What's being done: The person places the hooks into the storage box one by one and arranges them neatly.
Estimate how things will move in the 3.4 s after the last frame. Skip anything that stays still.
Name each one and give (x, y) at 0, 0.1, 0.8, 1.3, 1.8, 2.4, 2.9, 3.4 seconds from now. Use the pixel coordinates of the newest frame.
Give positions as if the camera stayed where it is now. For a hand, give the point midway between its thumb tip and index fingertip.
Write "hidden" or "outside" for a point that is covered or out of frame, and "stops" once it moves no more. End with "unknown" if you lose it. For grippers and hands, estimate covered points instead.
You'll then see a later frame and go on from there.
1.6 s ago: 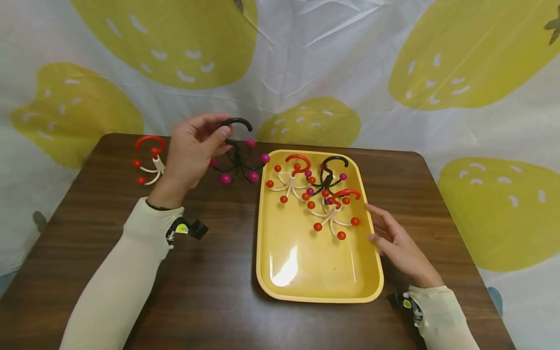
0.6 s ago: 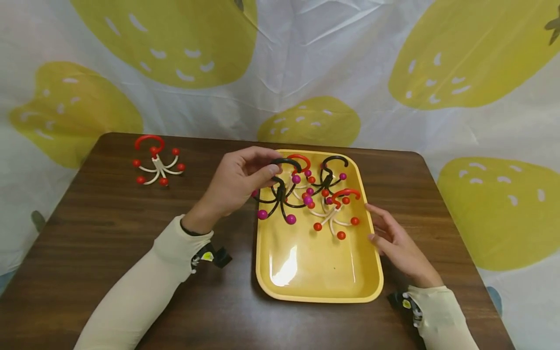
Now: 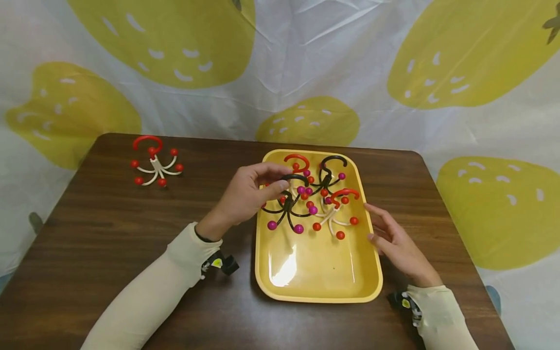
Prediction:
left hand: (293, 180) (293, 182) (297, 188) (297, 192) (296, 195) (291, 187) (269, 168) (246, 155)

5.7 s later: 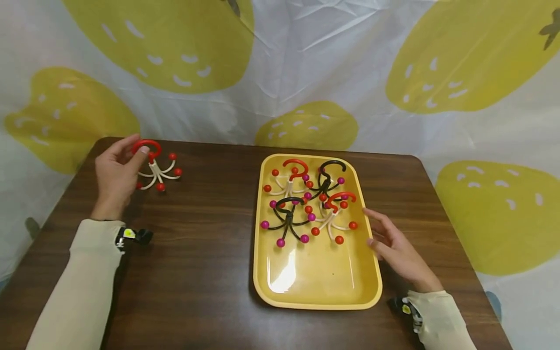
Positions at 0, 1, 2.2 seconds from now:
red and cream hook with red balls: (154, 167) (153, 169) (179, 169)
left hand: (156, 144) (157, 144) (182, 138)

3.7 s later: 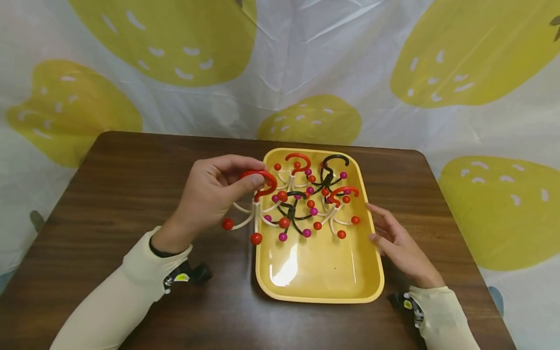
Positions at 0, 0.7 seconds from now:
red and cream hook with red balls: (256, 206) (281, 229)
left hand: (268, 175) (297, 201)

